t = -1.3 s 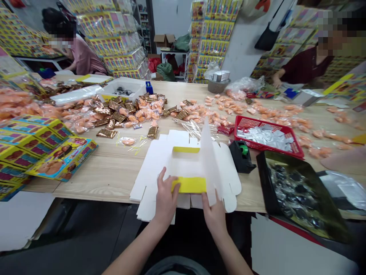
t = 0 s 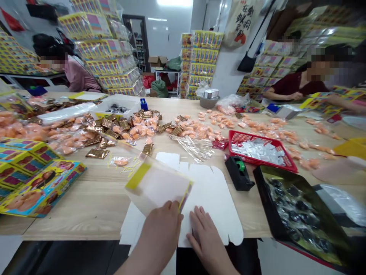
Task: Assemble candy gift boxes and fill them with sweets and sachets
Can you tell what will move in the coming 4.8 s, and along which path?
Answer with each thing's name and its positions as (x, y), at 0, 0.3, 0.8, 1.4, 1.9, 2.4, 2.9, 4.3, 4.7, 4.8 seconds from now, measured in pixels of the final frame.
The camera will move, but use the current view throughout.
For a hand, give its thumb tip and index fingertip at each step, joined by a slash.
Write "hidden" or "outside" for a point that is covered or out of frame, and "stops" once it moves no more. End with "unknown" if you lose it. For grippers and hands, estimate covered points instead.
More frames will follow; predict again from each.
yellow printed gift box: (157, 183) (172, 194) (170, 197) (173, 205) (168, 205) (169, 208) (170, 212) (173, 202) (167, 201) (167, 201)
clear-wrapped stick: hidden hidden (227, 148) (171, 204) (174, 206) (179, 209) (184, 212) (173, 199) (170, 196) (171, 197)
small white sachet: hidden hidden hidden hidden hidden hidden (253, 143) (191, 201) stops
foil tray: hidden hidden hidden hidden hidden hidden hidden (342, 204) (342, 204) (337, 198)
left hand: (177, 215)/(178, 213) (174, 234)/(184, 217) (173, 229)/(184, 219) (175, 238)/(176, 207) (177, 243)/(179, 209) unknown
right hand: (194, 224)/(193, 207) (209, 160)/(208, 160) (234, 160)/(234, 156) (193, 217)/(190, 203) (250, 153)/(245, 149) (247, 143)/(243, 143) (254, 138)/(249, 145) (359, 187)/(365, 207) (354, 200)/(354, 206) (329, 198)/(331, 204)

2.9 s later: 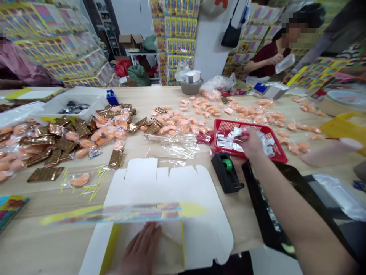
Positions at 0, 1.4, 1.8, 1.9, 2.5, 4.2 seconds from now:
yellow printed gift box: (146, 237) (145, 229) (140, 226) (140, 226) (140, 231) (153, 228)
clear-wrapped stick: (163, 234) (145, 224) (144, 218) (145, 219) (144, 224) hidden
small white sachet: (239, 135) (169, 222) stops
foil tray: hidden (333, 195) (333, 195) (328, 189) (324, 192) (133, 240)
left hand: (147, 268)/(159, 231) outside/(163, 234) (153, 265)/(159, 227) (156, 265)/(159, 227) (157, 265)/(162, 237) outside/(140, 266)
right hand: (239, 131)/(234, 138) (354, 178)/(361, 200) (345, 189)/(343, 194) (318, 189)/(320, 194) (337, 192)/(338, 191) outside

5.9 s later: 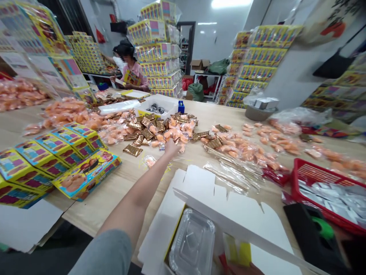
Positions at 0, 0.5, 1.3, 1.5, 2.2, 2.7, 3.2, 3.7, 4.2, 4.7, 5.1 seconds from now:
yellow printed gift box: hidden (213, 252) (212, 242) (210, 241) (211, 239) (209, 249) (210, 251) (211, 253) (212, 245) stops
foil tray: (193, 243) (193, 243) (193, 243) (193, 243) (193, 243) (191, 250) (196, 255) (202, 263) outside stops
gold sachet: (161, 164) (130, 174) (196, 247) (193, 252) (190, 265) (191, 257) (191, 259) stops
wrapped orange sweet: (181, 144) (147, 169) outside (221, 259) (194, 241) stops
handful of wrapped orange sweets: hidden hidden hidden hidden hidden hidden (252, 155) outside (228, 260) outside (226, 266)
left hand: (180, 146)/(176, 144) (148, 177)/(145, 170) (196, 238)/(195, 221) (181, 247)/(193, 242) outside/(203, 245) outside/(201, 247) unknown

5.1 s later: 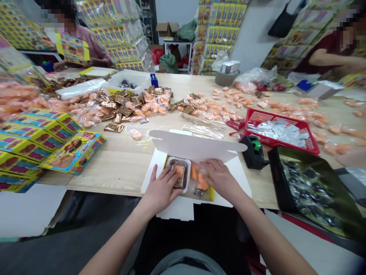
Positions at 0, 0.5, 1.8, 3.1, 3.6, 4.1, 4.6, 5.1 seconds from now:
yellow printed gift box: (190, 168) (188, 170) (190, 175) (190, 177) (196, 171) (196, 173) (196, 174) (199, 183)
left hand: (181, 188)/(182, 174) (154, 153)/(148, 142) (165, 171)/(173, 160) (168, 183)/(172, 164) (180, 173)/(176, 157) (168, 161)/(162, 143) (171, 162)/(173, 146) (192, 208)/(189, 179)
right hand: (206, 174)/(200, 167) (228, 162)/(235, 158) (221, 184)/(216, 168) (210, 198)/(214, 176) (231, 153)/(224, 152) (222, 181)/(223, 165) (219, 180)/(220, 164) (220, 166)/(218, 158)

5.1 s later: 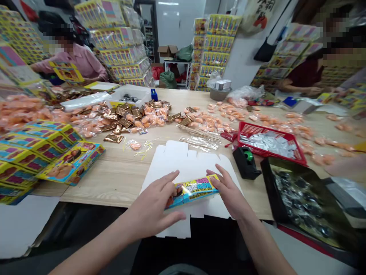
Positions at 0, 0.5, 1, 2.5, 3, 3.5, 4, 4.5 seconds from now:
yellow printed gift box: (193, 191) (190, 180) (195, 176) (197, 175) (197, 178) (201, 178) (202, 177) (198, 176)
left hand: (186, 216)/(183, 187) (183, 185)/(205, 174) (187, 178)/(208, 170) (203, 181)/(213, 175) (199, 187)/(208, 169) (187, 181)/(193, 166) (181, 184)/(190, 180) (180, 191)/(189, 182)
right hand: (212, 175)/(212, 167) (250, 172)/(247, 170) (259, 168)/(260, 171) (212, 183)/(226, 172) (256, 166)/(257, 166) (257, 174)/(257, 176) (216, 191)/(213, 181) (189, 180)/(201, 168)

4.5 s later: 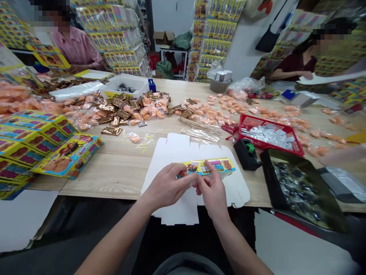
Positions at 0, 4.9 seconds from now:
yellow printed gift box: (205, 168) (59, 150)
flat white box blank: (189, 192) (218, 179)
left hand: (187, 183)/(196, 174) (192, 162)/(189, 159)
right hand: (196, 172)/(206, 161) (198, 166)/(193, 155)

